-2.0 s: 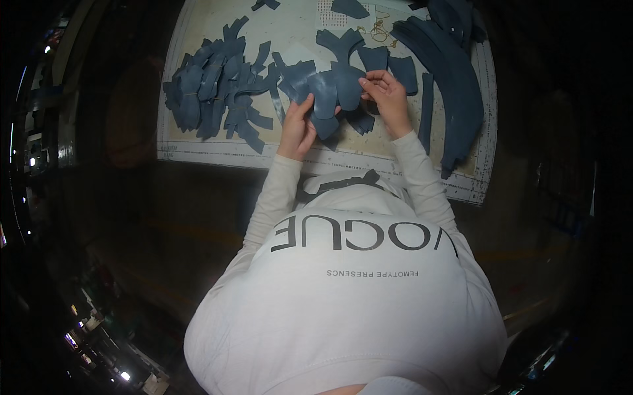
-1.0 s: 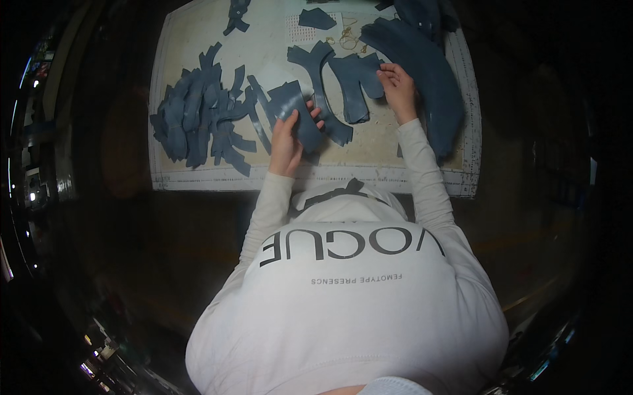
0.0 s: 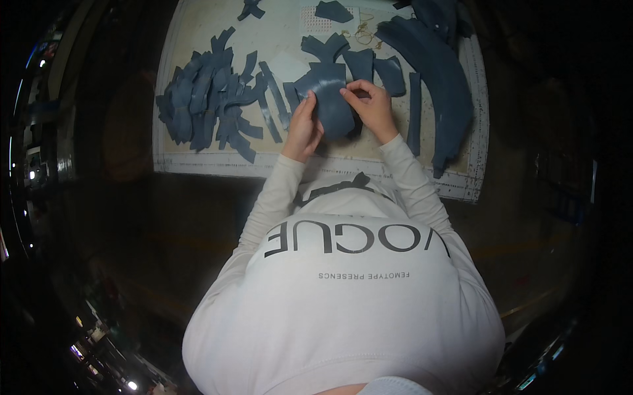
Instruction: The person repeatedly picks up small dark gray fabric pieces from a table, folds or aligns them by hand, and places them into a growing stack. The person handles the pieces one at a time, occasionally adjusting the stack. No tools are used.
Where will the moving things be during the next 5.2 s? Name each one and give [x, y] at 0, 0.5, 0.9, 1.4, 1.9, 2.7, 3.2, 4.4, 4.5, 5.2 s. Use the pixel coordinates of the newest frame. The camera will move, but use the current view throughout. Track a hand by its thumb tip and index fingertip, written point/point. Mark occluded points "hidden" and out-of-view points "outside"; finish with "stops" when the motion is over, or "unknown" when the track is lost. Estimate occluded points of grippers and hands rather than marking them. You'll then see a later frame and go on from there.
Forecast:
flared gray fabric panels: [328, 99] [321, 104] [314, 100] [363, 80] stops
curved gray fabric strip: hidden hidden hidden [303, 128] [298, 116] [291, 88] [299, 109] [295, 123] [294, 123] [305, 109]
curved gray fabric strip: hidden hidden hidden [303, 128] [298, 116] [289, 89] [297, 110] [301, 122] [301, 123] [318, 108]
left hand: [308, 92]/[325, 87] [291, 94]/[322, 86] [304, 92]/[323, 84] [275, 88]/[280, 82] [297, 121]/[293, 127] [283, 121]/[279, 112] [295, 159]/[288, 144] [296, 151]/[287, 140] [296, 151]/[286, 141] [282, 133]/[266, 130]
right hand: [341, 92]/[344, 89] [340, 104]/[336, 81] [334, 109]/[332, 92] [368, 83]/[372, 73] [299, 97]/[305, 93] [290, 71]/[289, 67] [295, 75]/[284, 70] [286, 96]/[273, 82] [289, 95]/[275, 82] [282, 117]/[289, 104]

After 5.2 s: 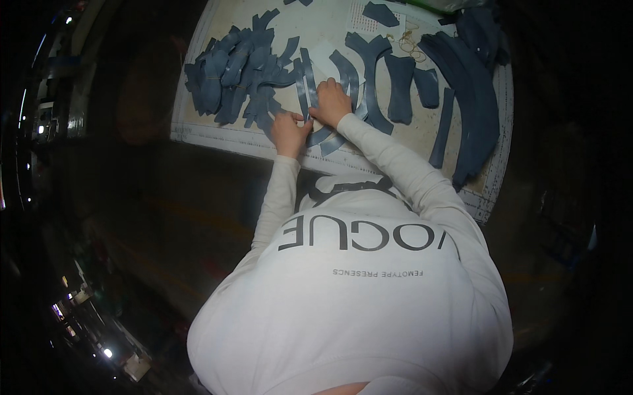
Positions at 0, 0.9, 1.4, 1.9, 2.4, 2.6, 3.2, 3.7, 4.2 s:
curved gray fabric strip: [321, 134] [321, 134] [321, 134] [321, 134] [321, 134] [321, 134] [321, 134] [341, 96] [315, 67]
narrow straight gray fabric strip: [302, 93] [315, 92] [389, 124] [410, 113] [457, 132] [454, 130] [455, 104] [453, 121] [453, 121]
narrow straight gray fabric strip: [312, 85] [433, 103] [388, 124] [411, 113] [456, 132] [453, 130] [455, 104] [453, 121] [453, 121]
left hand: [310, 122]/[295, 116] [302, 98]/[300, 89] [369, 94]/[368, 90] [391, 86]/[397, 93] [440, 147]/[439, 160] [438, 154]/[432, 168] [314, 94]/[312, 96] [329, 149]/[323, 141] [321, 94]/[330, 91]
right hand: [313, 106]/[322, 95] [412, 110]/[415, 102] [379, 105]/[381, 95] [399, 91]/[401, 86] [453, 94]/[457, 88] [449, 96]/[455, 85] [433, 124]/[444, 103] [338, 137]/[331, 130] [330, 38]/[331, 32]

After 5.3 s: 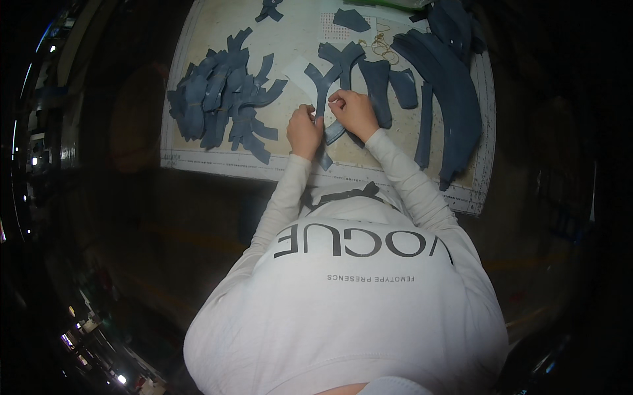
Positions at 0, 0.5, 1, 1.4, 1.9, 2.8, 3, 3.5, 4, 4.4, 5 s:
curved gray fabric strip: [321, 102] [323, 99] [346, 81] [346, 93] stops
curved gray fabric strip: [322, 102] [323, 102] [346, 83] [346, 93] stops
bundle of flared gray fabric panels: hidden hidden [244, 120] [244, 120] [231, 113] [284, 117] [289, 132] [244, 114] [180, 109] [264, 115] [297, 108]
thin yellow rubber band: hidden hidden hidden hidden hidden [275, 107] [282, 115] [236, 105] [361, 49] hidden hidden
left hand: [321, 118]/[314, 114] [316, 95]/[319, 102] [340, 55]/[331, 56] [332, 84]/[322, 85] [248, 113]/[233, 110] [240, 105]/[267, 107] [266, 102]/[287, 99] [218, 91]/[235, 87] [153, 98]/[174, 86] [242, 84]/[269, 87] [303, 119]/[288, 109]
right hand: [332, 104]/[333, 99] [316, 114]/[319, 117] [344, 106]/[347, 95] [354, 108]/[356, 103] [351, 108]/[349, 100] [277, 111]/[278, 116] [280, 122]/[283, 117] [287, 148]/[290, 139] [355, 62]/[363, 60] [295, 129]/[284, 123] [313, 113]/[308, 111]

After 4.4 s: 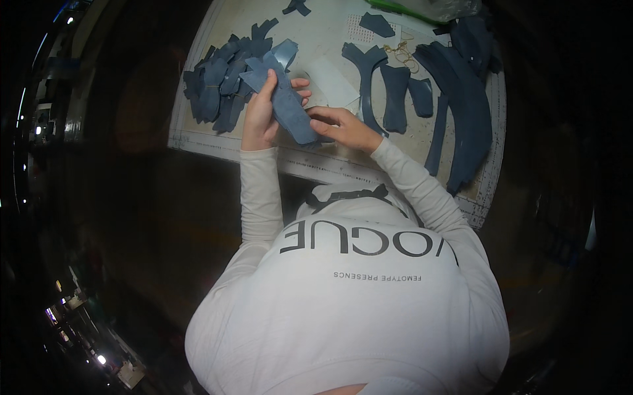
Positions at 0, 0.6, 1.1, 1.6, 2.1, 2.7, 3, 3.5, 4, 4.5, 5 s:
bundle of flared gray fabric panels: [286, 103] [315, 103] [295, 110] [312, 109] [317, 117] [305, 127] [280, 127] [281, 115] [317, 122] [331, 108] [338, 105]
small gray fabric panels: hidden hidden hidden hidden hidden hidden hidden hidden [322, 115] [376, 86] [366, 110]
curved gray fabric strips: hidden [322, 149] [333, 105] stops
left hand: [266, 70]/[293, 77] [319, 114]/[305, 102] [285, 103]/[295, 106] [294, 104]/[300, 103] [287, 103]/[319, 95] [290, 120]/[304, 110] [275, 125]/[281, 116] [275, 117]/[281, 105] [293, 113]/[309, 107] [315, 101]/[337, 97] [332, 105]/[341, 98]
right hand: [314, 121]/[303, 115] [329, 110]/[325, 108] [321, 106]/[319, 106] [320, 99]/[325, 114] [321, 92]/[326, 103] [310, 108]/[316, 97] [312, 112]/[325, 83] [316, 103]/[317, 78] [320, 97]/[319, 98] [379, 92]/[378, 94] [369, 122]/[370, 125]

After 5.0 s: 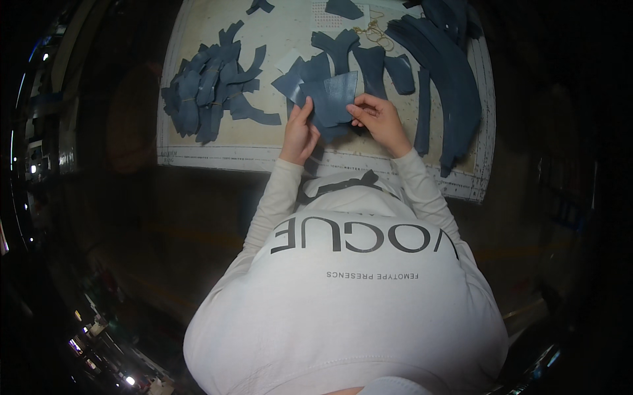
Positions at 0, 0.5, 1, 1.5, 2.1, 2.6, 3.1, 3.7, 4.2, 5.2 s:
bundle of flared gray fabric panels: [313, 97] [327, 90] [321, 93] [333, 92] [336, 109] [333, 102] [372, 79] [371, 70] [372, 77] [372, 77]
small gray fabric panels: [338, 98] [333, 99] [399, 74] stops
narrow straight gray fabric strips: [312, 82] [312, 82] [312, 82] [312, 82] [312, 82] [312, 82] [312, 82] [312, 82] [306, 96] [315, 122]
left hand: [307, 98]/[315, 89] [322, 95]/[330, 84] [312, 95]/[320, 83] [324, 94]/[328, 84] [316, 101]/[325, 91] [314, 91]/[331, 86] [300, 86]/[307, 76] [283, 108]/[279, 103] [314, 126]/[303, 119] [308, 104]/[310, 101]
right hand: [348, 109]/[350, 112] [342, 112]/[350, 110] [405, 77]/[409, 77] [384, 81]/[388, 77] [351, 101]/[352, 95] [340, 101]/[341, 87] [379, 75]/[380, 67] [363, 87]/[370, 62] [325, 95]/[320, 84] [320, 105]/[324, 103]

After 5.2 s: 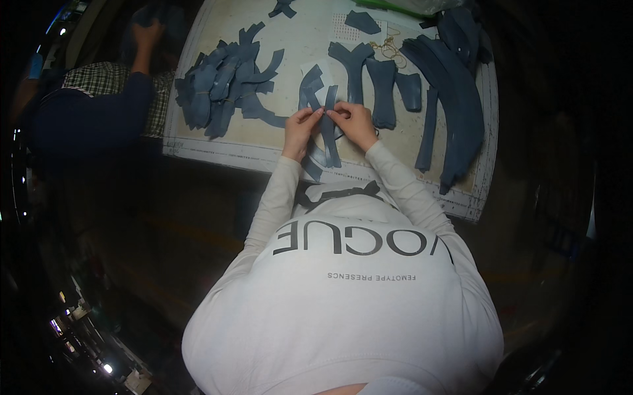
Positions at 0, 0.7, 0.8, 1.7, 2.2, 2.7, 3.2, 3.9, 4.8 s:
narrow straight gray fabric strips: [328, 126] [329, 121] [331, 120] [440, 117] [433, 126] [432, 130] [431, 117] [430, 129] [430, 129]
curved gray fabric strips: [306, 99] [306, 99] [306, 99] [306, 99] [306, 99] [306, 99] [306, 99] [308, 119] [304, 107]
left hand: [319, 111]/[321, 108] [318, 102]/[320, 98] [320, 102]/[321, 98] [426, 131]/[430, 144] [425, 158]/[421, 172] [422, 154]/[410, 154] [292, 95]/[292, 99] [303, 156]/[299, 149] [291, 76]/[282, 65]
right hand: [330, 113]/[334, 111] [331, 111]/[329, 93] [332, 112]/[331, 93] [447, 81]/[444, 72] [435, 89]/[431, 86] [426, 90]/[427, 86] [420, 144]/[430, 119] [310, 133]/[304, 116] [303, 130]/[299, 123]

